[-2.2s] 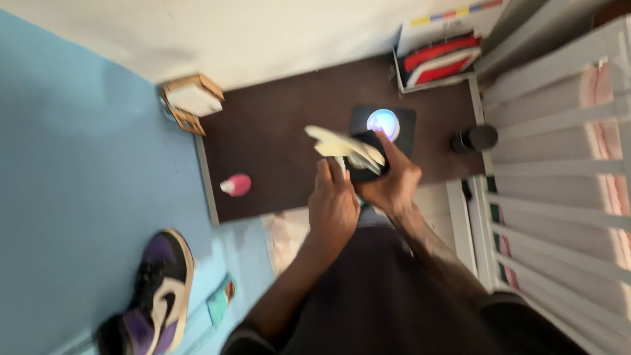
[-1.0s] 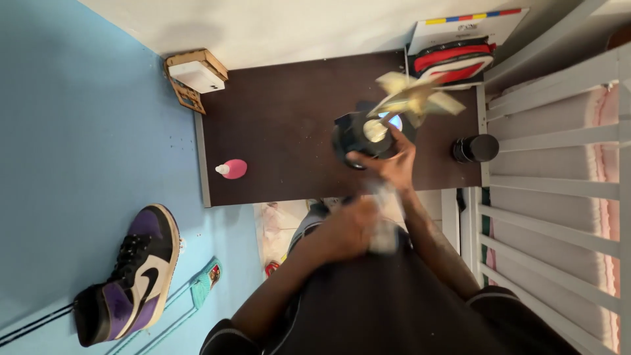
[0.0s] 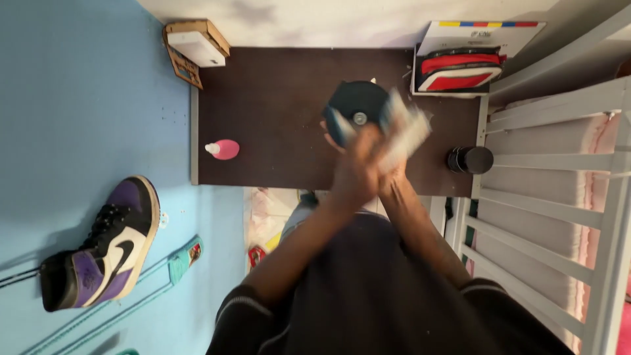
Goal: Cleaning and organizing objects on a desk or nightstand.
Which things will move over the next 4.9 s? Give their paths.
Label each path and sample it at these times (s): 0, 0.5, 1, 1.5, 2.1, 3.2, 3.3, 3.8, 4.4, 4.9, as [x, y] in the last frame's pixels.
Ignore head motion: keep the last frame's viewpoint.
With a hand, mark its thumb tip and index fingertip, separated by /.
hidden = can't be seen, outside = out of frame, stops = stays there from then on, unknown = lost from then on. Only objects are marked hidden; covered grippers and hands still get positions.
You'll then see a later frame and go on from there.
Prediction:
star trophy with black base: [358, 110] [336, 137] [265, 99] [234, 45] [237, 44] [229, 47] stops
white cleaning cloth: [399, 133] [298, 190] [255, 136] [228, 124] [233, 124] [305, 53] [296, 49] [354, 25] [338, 46] [388, 83]
glowing round speaker: [378, 121] [378, 121] [378, 121] [378, 121] [378, 121] [378, 121] [378, 121] [366, 124] [393, 149] [392, 149]
black mouse pad: [380, 126] [380, 126] [380, 126] [380, 126] [380, 126] [380, 126] [380, 126] [369, 128] [392, 150] [392, 151]
left hand: [393, 164]/[394, 132] [286, 173]/[290, 165] [250, 127]/[248, 123] [228, 118]/[229, 111] [233, 115]/[238, 113] [302, 53]/[300, 37] [294, 48]/[288, 44] [367, 30]/[363, 14] [331, 47]/[330, 47] [383, 100]/[395, 89]
right hand: [390, 130]/[369, 115] [347, 164]/[302, 129] [218, 102]/[219, 81] [204, 29]/[201, 6] [219, 31]/[218, 17] [404, 90]/[418, 87] [388, 107]/[416, 85] [386, 123]/[416, 105] [420, 136]/[427, 127] [417, 134]/[427, 127]

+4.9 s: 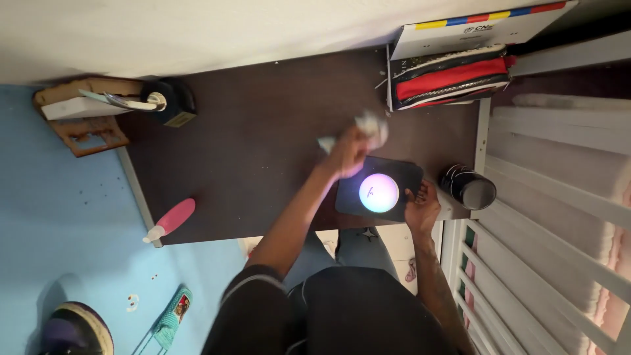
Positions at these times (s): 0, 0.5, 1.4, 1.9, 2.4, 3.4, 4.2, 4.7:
white cleaning cloth: [365, 131] [208, 128] [206, 168] [216, 189] [308, 261] [249, 136] [350, 234] [315, 249]
glowing round speaker: [379, 193] [362, 206] [351, 199] [351, 208] [357, 191] [365, 176] [376, 157] [239, 126]
black mouse pad: [379, 189] [364, 199] [358, 189] [359, 199] [366, 182] [368, 166] [373, 152] [254, 120]
left hand: [361, 151]/[374, 138] [222, 140]/[215, 122] [206, 188]/[197, 182] [199, 198]/[193, 185] [297, 270]/[306, 261] [236, 144]/[221, 125] [344, 246]/[352, 239] [311, 248]/[313, 245]
right hand: [406, 189]/[417, 179] [378, 213]/[394, 197] [329, 226]/[361, 203] [332, 230]/[363, 207] [330, 214]/[357, 198] [364, 206]/[390, 187] [360, 191]/[397, 161] [245, 160]/[259, 130]

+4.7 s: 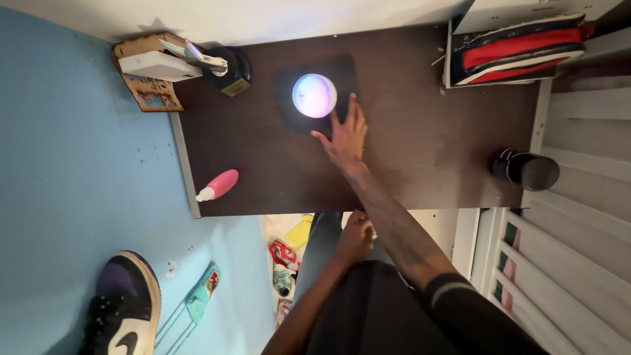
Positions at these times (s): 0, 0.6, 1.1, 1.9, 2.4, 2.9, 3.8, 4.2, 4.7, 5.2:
white cleaning cloth: [372, 232] [315, 87] [411, 91] [387, 144] [376, 149] [376, 149] [396, 147] [378, 32] [453, 27] [388, 113]
glowing round speaker: [314, 96] [278, 84] [278, 84] [402, 50] [333, 85] [310, 83] [277, 88] stops
black mouse pad: [317, 95] [342, 69] [342, 69] [342, 69] [335, 74] [312, 76] [282, 81] stops
left hand: [372, 228]/[373, 226] [328, 94]/[314, 82] [415, 108]/[416, 92] [404, 166]/[411, 148] [352, 94]/[319, 62] [328, 96]/[291, 61] [404, 164]/[396, 146] [393, 26]/[374, 23] [448, 45]/[464, 20] [377, 116]/[381, 113]
right hand: [313, 133]/[331, 102] [370, 101]/[373, 92] [452, 168]/[458, 162] [381, 65]/[433, 25] [339, 113]/[349, 61] [333, 106]/[345, 58] [446, 128]/[463, 121] [585, 59]/[623, 61] [579, 39]/[574, 43] [569, 44]/[574, 45]

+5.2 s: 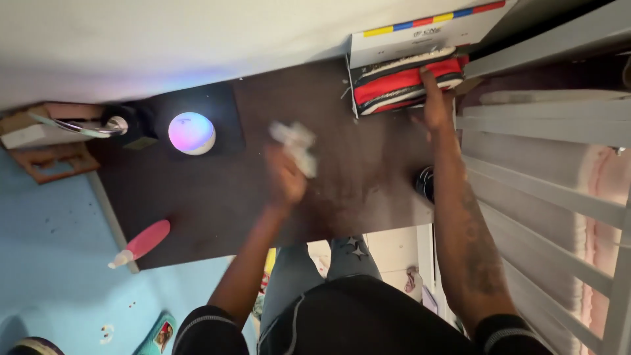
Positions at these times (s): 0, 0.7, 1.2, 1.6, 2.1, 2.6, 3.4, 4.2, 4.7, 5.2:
white cleaning cloth: [294, 146] [341, 236] [352, 225] [201, 254] [327, 262] [107, 186] [317, 163] [378, 205] [374, 192] [374, 192]
red, black and white pencil case: [408, 82] [408, 82] [408, 82] [408, 82] [408, 82] [408, 82] [408, 82] [408, 82] [387, 69] [418, 146]
left hand: [281, 151]/[285, 147] [333, 239]/[341, 227] [338, 259]/[343, 250] [214, 273]/[208, 260] [304, 262]/[301, 236] [127, 200]/[81, 194] [332, 188]/[314, 160] [388, 223]/[391, 206] [393, 99]/[388, 52] [430, 175]/[423, 130]
right hand: [422, 69]/[439, 64] [422, 68]/[421, 68] [402, 156]/[401, 142] [360, 269]/[357, 260] [306, 291]/[303, 291] [309, 287]/[309, 280] [361, 292]/[362, 279] [415, 196]/[454, 174] [419, 204]/[476, 177] [445, 191]/[480, 170]

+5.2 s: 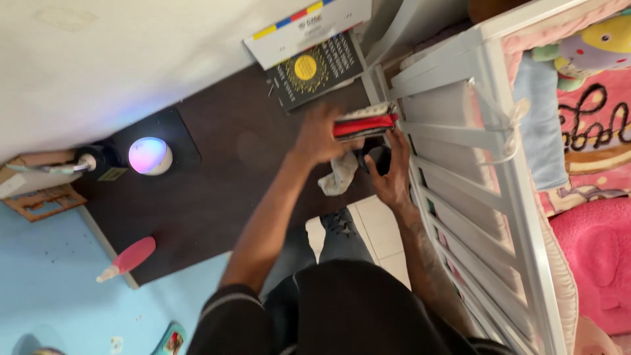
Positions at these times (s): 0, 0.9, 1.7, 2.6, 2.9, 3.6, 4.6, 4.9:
white cleaning cloth: [339, 175] [339, 175] [339, 175] [339, 175] [339, 175] [339, 175] [345, 166] [229, 140]
red, black and white pencil case: [365, 122] [320, 124] [320, 124] [320, 124] [320, 124] [320, 124] [339, 101] [384, 131]
white card with colored stripe: [309, 25] [207, 95] [172, 98] stops
black book with yellow circle: [315, 69] [315, 69] [315, 69] [291, 71] [293, 70] [200, 169] [182, 183] [182, 183]
left hand: [357, 145]/[340, 106] [178, 112]/[179, 102] [240, 102]/[227, 95] [279, 85]/[265, 85] [282, 84]/[259, 83] [192, 194]/[192, 189] [328, 178]/[332, 152] [244, 151]/[217, 134]
right hand: [369, 156]/[393, 129] [356, 144]/[361, 124] [334, 78]/[338, 60] [331, 59]/[348, 55] [325, 73]/[333, 67] [282, 168]/[282, 151] [346, 125]/[363, 104] [389, 158]/[411, 154]

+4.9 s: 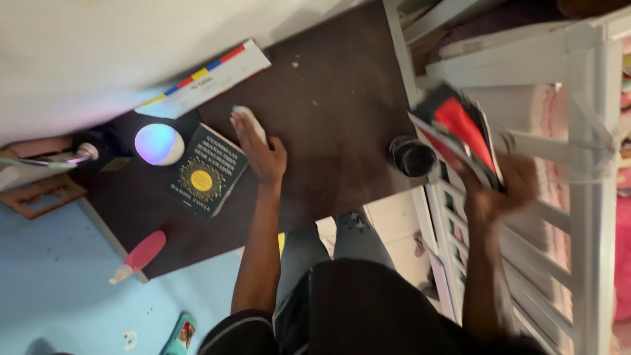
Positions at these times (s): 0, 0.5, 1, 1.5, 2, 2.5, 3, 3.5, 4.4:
white cleaning cloth: [250, 123] [302, 67] [358, 61] [296, 105] [251, 67] [282, 70] [285, 65] [276, 60] [289, 99]
red, black and white pencil case: [458, 135] [484, 194] [496, 194] [288, 206] [210, 177] [229, 167] stops
left hand: [276, 141]/[247, 119] [331, 71]/[322, 45] [356, 78]/[351, 52] [297, 96]/[294, 76] [258, 80]/[247, 58] [278, 89]/[276, 65] [284, 91]/[276, 65] [283, 70]/[272, 57] [281, 71]/[283, 57]
right hand: [454, 165]/[481, 162] [473, 220]/[497, 227] [477, 220]/[503, 223] [299, 229]/[306, 208] [240, 215]/[240, 185] [357, 169]/[361, 159] [378, 144]/[392, 133] [383, 138]/[386, 130] [386, 134]/[388, 129]

